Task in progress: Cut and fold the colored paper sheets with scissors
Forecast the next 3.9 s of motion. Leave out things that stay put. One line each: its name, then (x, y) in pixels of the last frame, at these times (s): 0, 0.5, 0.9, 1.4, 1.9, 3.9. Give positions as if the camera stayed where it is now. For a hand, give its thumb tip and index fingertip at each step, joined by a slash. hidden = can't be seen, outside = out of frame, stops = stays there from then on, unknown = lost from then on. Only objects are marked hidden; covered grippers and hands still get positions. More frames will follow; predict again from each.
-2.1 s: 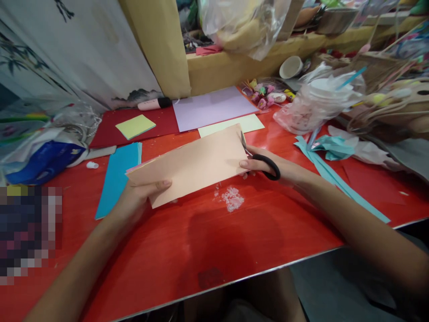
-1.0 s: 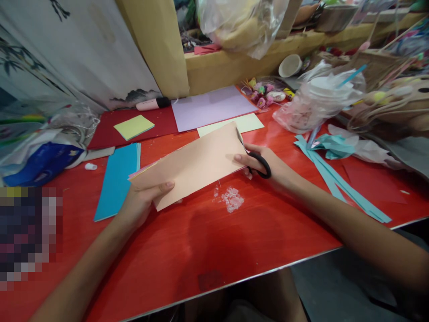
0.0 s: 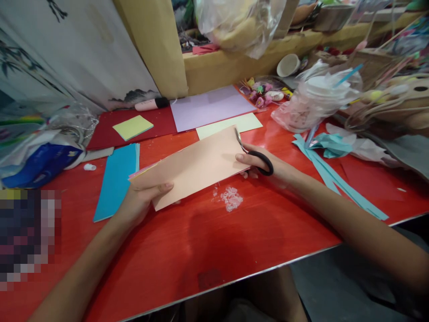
left hand: (173, 184)/(174, 171) (174, 183)/(175, 171) (174, 184)/(175, 172) (175, 183)/(176, 173) (179, 186)/(178, 174) (181, 189)/(179, 179)
right hand: (236, 158)/(228, 146) (234, 159)/(229, 142) (233, 160)/(232, 141) (234, 160)/(230, 142) (237, 160)/(229, 139) (237, 153)/(229, 134)

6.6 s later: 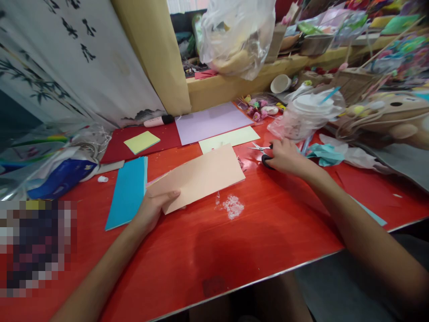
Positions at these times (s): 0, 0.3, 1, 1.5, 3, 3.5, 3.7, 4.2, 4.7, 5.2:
peach paper stack: (198, 179) (199, 179) (201, 178) (172, 161) (177, 165) stops
black-handled scissors: (266, 153) (257, 159) (245, 166) stops
short blue paper strip: hidden hidden hidden hidden (215, 163) (215, 163) (215, 163) (215, 163) (215, 162) (220, 148)
left hand: (183, 191)/(182, 182) (182, 191)/(182, 183) (181, 191)/(180, 181) (165, 179)/(155, 167) (168, 181)/(163, 169) stops
right hand: (263, 159)/(268, 147) (258, 167)/(256, 158) (242, 155)/(237, 161) (242, 165)/(223, 154) (232, 157)/(222, 153) (231, 146)/(226, 148) (228, 143)/(222, 143) (219, 151)/(217, 148) (219, 151)/(218, 151) (226, 137)/(229, 141)

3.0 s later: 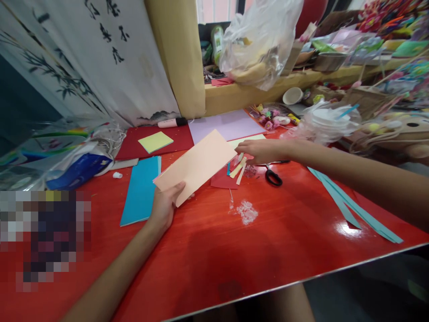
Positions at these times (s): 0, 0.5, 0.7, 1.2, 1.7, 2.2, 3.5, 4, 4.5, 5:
short blue paper strip: (229, 168) (229, 168) (229, 168) (229, 168) (229, 167) (236, 153) hidden hidden hidden hidden
bunch of yellow paper strips: (239, 170) (239, 170) (239, 170) (239, 170) (239, 170) (239, 170) (245, 175) (279, 181) (345, 193) (345, 193)
right hand: (247, 162)/(236, 158) (246, 152)/(239, 154) (243, 149)/(236, 148) (233, 156)/(231, 153) (233, 155)/(231, 156) (242, 143)/(245, 147) (249, 174)/(244, 173) unknown

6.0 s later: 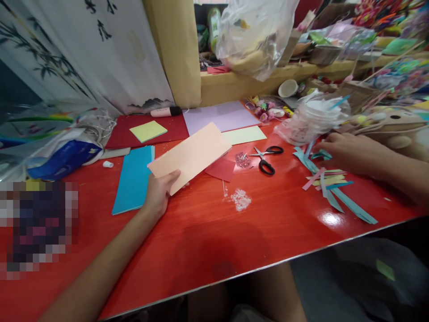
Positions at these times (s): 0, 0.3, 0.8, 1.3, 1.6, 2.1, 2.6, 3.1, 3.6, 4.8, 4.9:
peach paper stack: (191, 157) (188, 153) (188, 154) (195, 158) (200, 162) (206, 164) (205, 166) (205, 165) (205, 166) (208, 204) (209, 205)
red paper square: (220, 167) (220, 166) (221, 176) (225, 153) (227, 172) (230, 165) (229, 163) (233, 161) (234, 161) (210, 166) (211, 166)
left hand: (183, 171)/(178, 160) (179, 170)/(173, 158) (179, 169)/(173, 157) (184, 170)/(181, 163) (187, 173)/(185, 168) (187, 172)/(184, 162) (187, 172)/(184, 163) (187, 172)/(184, 166) (187, 171)/(185, 167) (200, 179)/(199, 172) (200, 179)/(200, 173)
right hand: (309, 162)/(311, 156) (230, 168)/(233, 157) (233, 168)/(239, 170) (235, 154)/(238, 148) (231, 165)/(229, 147) (236, 160)/(236, 154) (234, 164)/(236, 156) (236, 162)/(234, 160) (236, 160)/(242, 163) (224, 173)/(222, 178) (222, 175)/(220, 181)

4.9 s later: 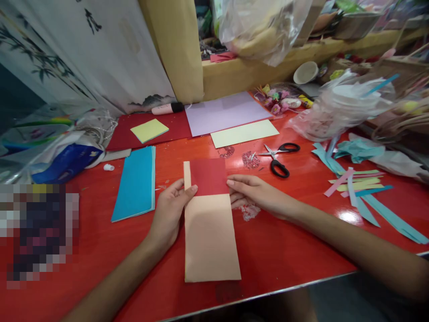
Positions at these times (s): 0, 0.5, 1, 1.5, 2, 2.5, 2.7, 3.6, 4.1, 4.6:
peach paper stack: (210, 216) (258, 257) (215, 169) (218, 168) (217, 168) (224, 170) (224, 169) (235, 162) stops
red paper square: (209, 176) (221, 220) (183, 170) (189, 176) (187, 176) (196, 180) (196, 180) (203, 180) stops
left hand: (200, 186)/(200, 178) (213, 210)/(215, 205) (179, 172)/(178, 172) (186, 178)/(183, 176) (184, 179)/(177, 184) (191, 184)/(191, 181) (191, 183)/(191, 181) (198, 186)/(198, 179) stops
right hand: (225, 182)/(223, 188) (233, 206)/(242, 214) (252, 162)/(244, 158) (250, 164)/(243, 158) (248, 167)/(239, 163) (251, 163)/(245, 155) (252, 161)/(245, 154) (225, 189)/(223, 193) (225, 189)/(224, 197) (226, 191)/(224, 198)

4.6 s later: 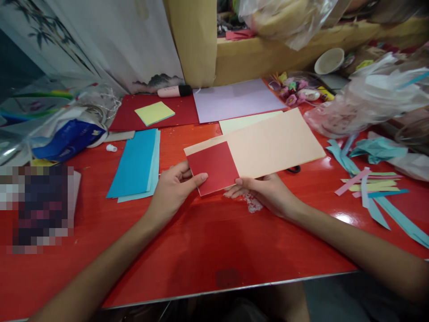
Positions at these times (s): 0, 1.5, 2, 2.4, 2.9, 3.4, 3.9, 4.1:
peach paper stack: (251, 150) (249, 153) (216, 141) (212, 138) (207, 128) (211, 118) (229, 127) (232, 127)
black-handled scissors: (293, 168) (293, 168) (287, 149) (275, 161) (255, 181) (250, 191) stops
red paper square: (213, 168) (209, 175) (192, 162) (188, 159) (180, 154) (179, 151) (192, 162) (194, 163)
left hand: (208, 174)/(209, 164) (214, 181)/(218, 189) (197, 166)/(200, 168) (194, 164)/(197, 166) (188, 158)/(189, 158) (187, 159)/(189, 165) (199, 170)/(202, 177) (200, 171)/(203, 178)
right hand: (235, 179)/(232, 187) (233, 185)/(227, 191) (280, 157)/(284, 143) unknown

